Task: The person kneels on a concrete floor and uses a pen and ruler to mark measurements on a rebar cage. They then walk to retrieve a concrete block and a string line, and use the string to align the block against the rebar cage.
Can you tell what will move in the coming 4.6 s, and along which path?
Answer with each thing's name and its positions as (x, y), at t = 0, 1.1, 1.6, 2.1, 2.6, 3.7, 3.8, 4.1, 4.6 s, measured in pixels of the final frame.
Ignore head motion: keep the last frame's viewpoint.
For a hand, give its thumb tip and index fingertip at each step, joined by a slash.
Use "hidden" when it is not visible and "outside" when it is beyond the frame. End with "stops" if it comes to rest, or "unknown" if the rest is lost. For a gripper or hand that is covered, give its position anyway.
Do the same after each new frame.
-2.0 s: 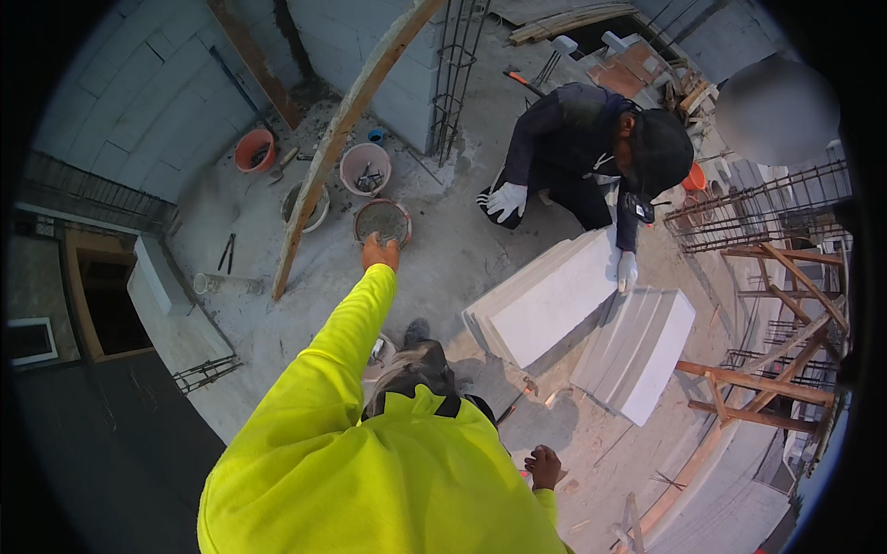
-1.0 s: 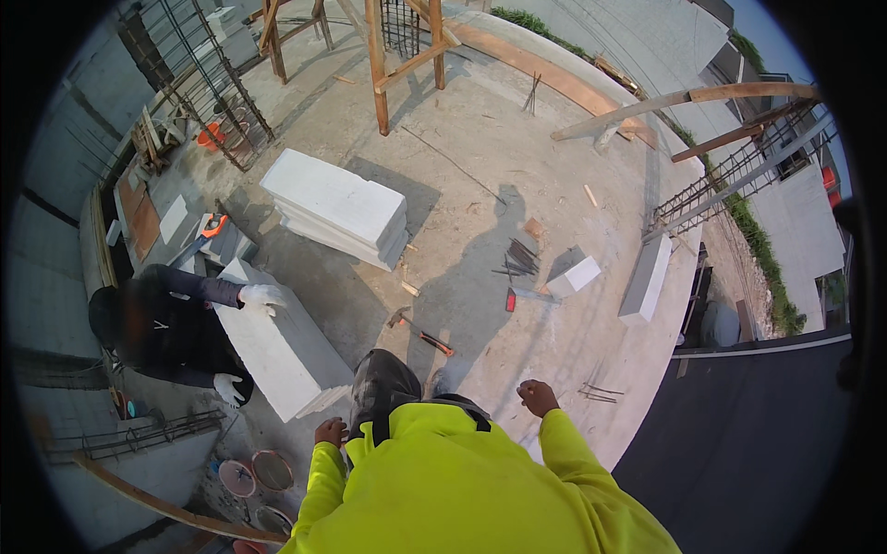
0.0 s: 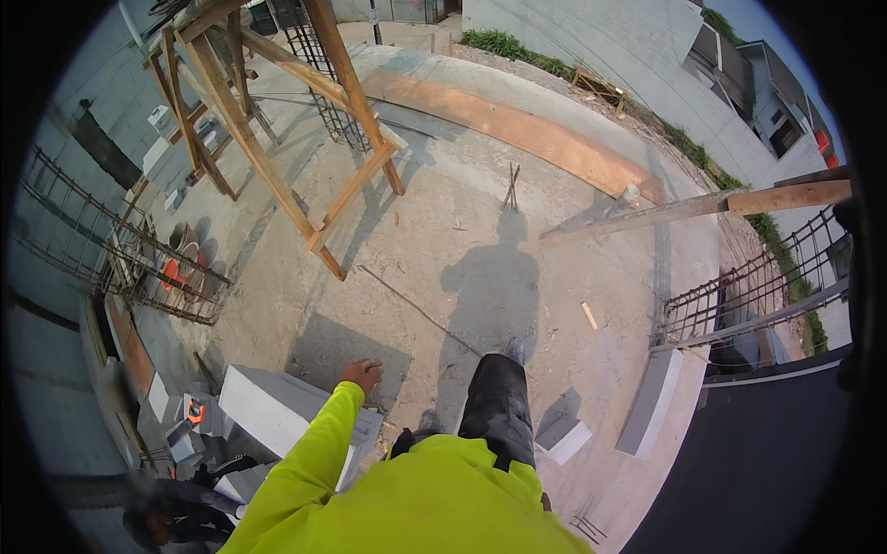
left hand: (379, 370)/(379, 363) (395, 187)/(391, 193) (406, 122)/(402, 130) (411, 122)/(410, 129) (339, 67)/(335, 71) (300, 76)/(299, 81) (298, 78)/(297, 83) (268, 70)/(266, 75) (245, 67)/(244, 72)
right hand: (521, 489)/(521, 484) (528, 185)/(528, 189) (511, 133)/(511, 137) (464, 40)/(462, 42) (426, 53)/(426, 55) (315, 37)/(315, 39) (313, 38)/(314, 40) (309, 43)/(311, 44) (285, 42)/(288, 43)

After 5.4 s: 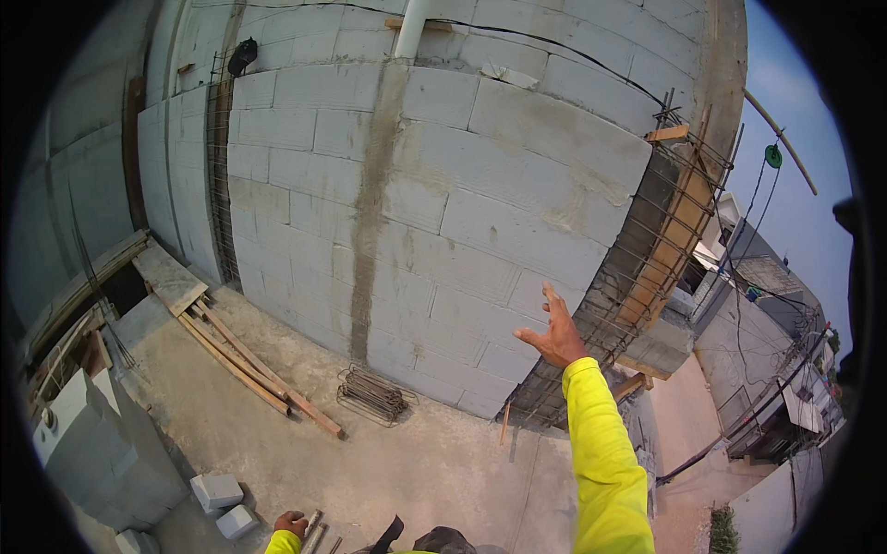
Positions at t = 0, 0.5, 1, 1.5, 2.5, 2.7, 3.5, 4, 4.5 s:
small grey concrete block: (509, 76) (515, 83) (471, 99) (396, 135) hidden hidden hidden hidden hidden
left hand: (300, 524)/(298, 519) outside (365, 494)/(365, 501) (329, 422)/(297, 429) unknown
right hand: (517, 334)/(546, 283) (518, 89)/(540, 70) unknown

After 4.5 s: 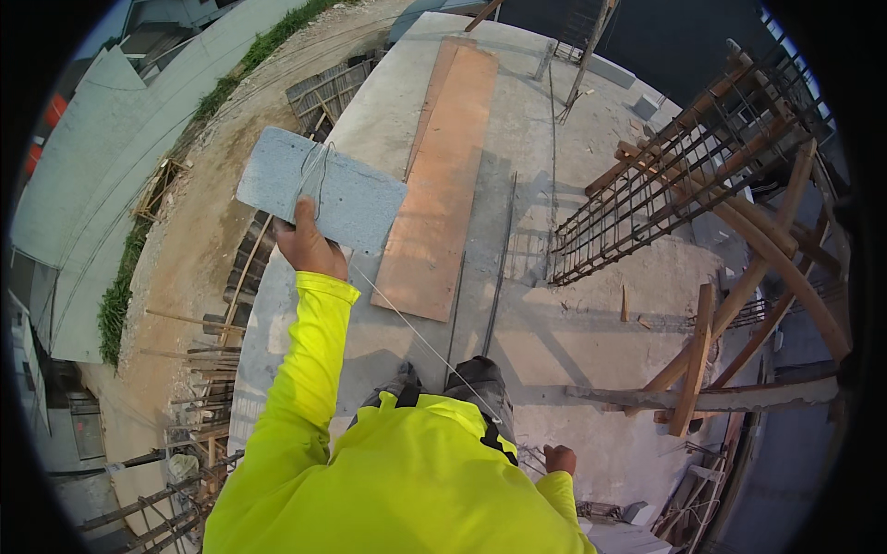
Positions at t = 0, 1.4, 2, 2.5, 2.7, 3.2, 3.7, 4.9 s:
small grey concrete block: (322, 190) (552, 29) (585, 7) (618, 16) (632, 15) (672, 40) (674, 42) (667, 39)
thin white string line: (409, 324) (585, 45) (615, 42) (629, 62) (633, 61) (669, 40) (687, 58) (670, 64)
left hand: (303, 199)/(292, 189) (541, 22)/(540, 27) (580, 4)/(576, 2) (613, 9)/(611, 9) (627, 9)/(625, 9) (664, 29)/(666, 33) (671, 32)/(673, 36) (665, 32)/(662, 32)
right hand: (545, 447)/(552, 453) (620, 54)/(612, 62) (675, 95)/(670, 92) (709, 166)/(705, 165) (695, 167)/(692, 171) (672, 55)/(673, 58) (702, 86)/(698, 81) (682, 123)/(678, 118)

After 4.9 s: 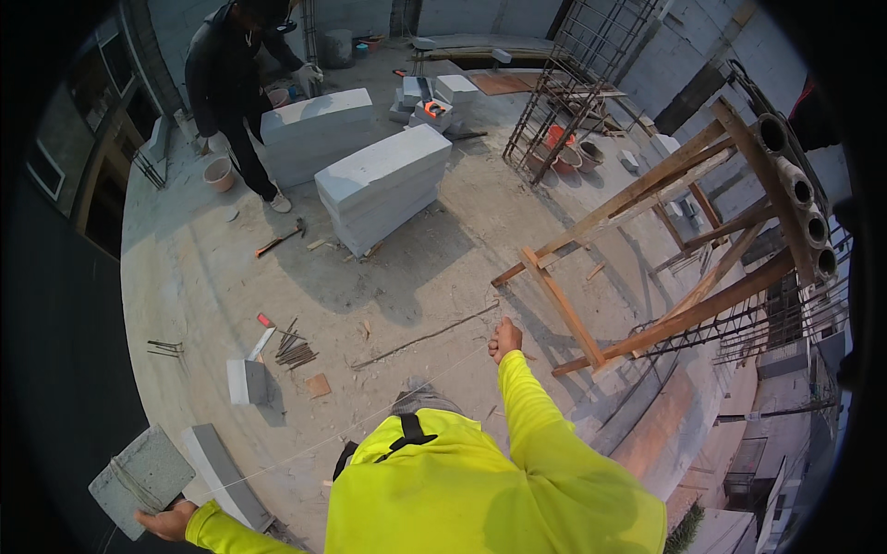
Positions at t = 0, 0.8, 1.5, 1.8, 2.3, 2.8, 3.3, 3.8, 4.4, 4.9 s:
small grey concrete block: (141, 479) (181, 383) (193, 440) (207, 435) (196, 445) (194, 464) (189, 453) (184, 465) (227, 434) (194, 411)
thin white string line: (319, 445) (196, 389) (189, 435) (251, 414) (262, 384) (313, 400) (344, 402) (321, 422) (253, 421) (305, 471)
left hand: (137, 506)/(137, 503) (137, 405)/(142, 374) (155, 468)/(153, 433) (197, 452)/(182, 443) (170, 475)/(172, 451) (194, 497)/(189, 483) (173, 474)/(167, 464) (154, 484)/(152, 463) (174, 430)/(178, 402) (180, 455)/(180, 437)
right hand: (508, 316)/(501, 330) (352, 363)/(337, 330) (265, 396)/(254, 405) (315, 338)/(309, 355) (378, 325)/(386, 334) (480, 242)/(481, 253) (582, 247)/(584, 260) (600, 327)/(603, 325) (319, 401)/(302, 410) (368, 452)/(376, 450)

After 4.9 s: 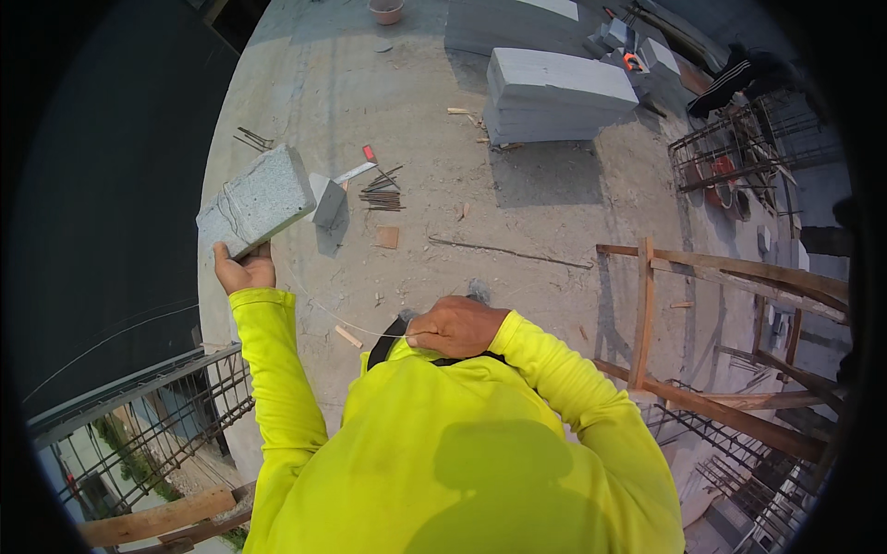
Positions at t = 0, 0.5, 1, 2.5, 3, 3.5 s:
small grey concrete block: (255, 204) (247, 223) (257, 235) (246, 200) (215, 251) (225, 279)
thin white string line: (340, 319) (435, 254) (436, 291) (345, 228) (382, 225) (407, 294)
left hand: (213, 243)/(224, 224) (208, 242)/(212, 232) (229, 229)/(224, 219) (206, 215)/(226, 195) (208, 287)/(216, 272) (203, 307)/(208, 301)
right hand: (420, 336)/(426, 337) (649, 269)/(630, 271) (685, 325)/(678, 321) (457, 272)/(454, 275) (619, 255)/(609, 257) (702, 281)/(699, 275)

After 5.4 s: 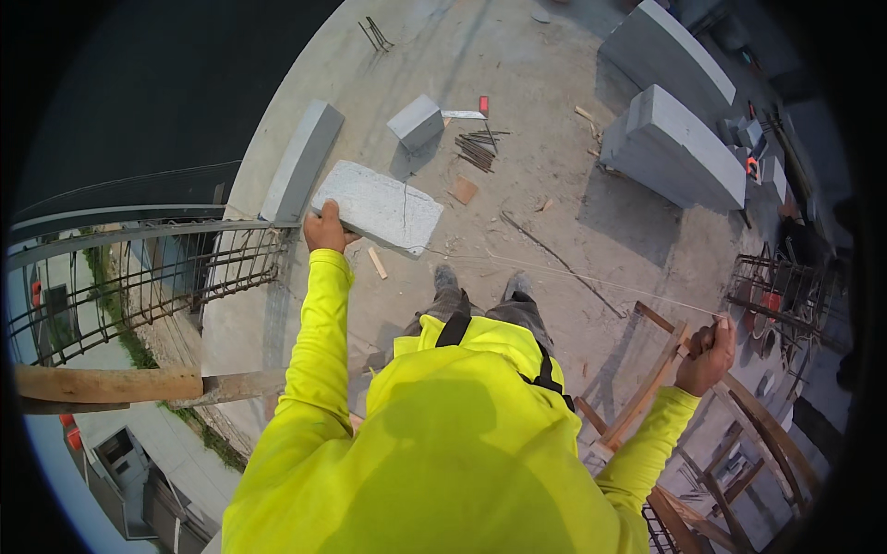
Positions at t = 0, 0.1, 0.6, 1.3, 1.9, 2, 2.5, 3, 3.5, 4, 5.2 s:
small grey concrete block: (377, 206) (363, 204) (347, 279) (472, 197) (655, 135) (655, 135) (655, 135) (655, 135) (655, 135) hidden hidden
thin white string line: (554, 270) (567, 248) (534, 300) hidden hidden hidden (668, 153) (534, 108) outside outside hidden
left hand: (333, 200)/(332, 201) (315, 215)/(327, 218) (323, 282)/(318, 297) (467, 187)/(448, 192) (692, 217)/(684, 209) (693, 273)/(684, 274) (541, 99)/(532, 99) (404, 45)/(401, 45) outside outside unknown
right hand: (725, 324)/(716, 315) (741, 335)/(733, 325) (700, 337)/(689, 334) (606, 392)/(600, 389) (659, 333)/(652, 328) (680, 309)/(672, 305) (766, 238)/(758, 239) (668, 210)/(665, 212) outside outside unknown

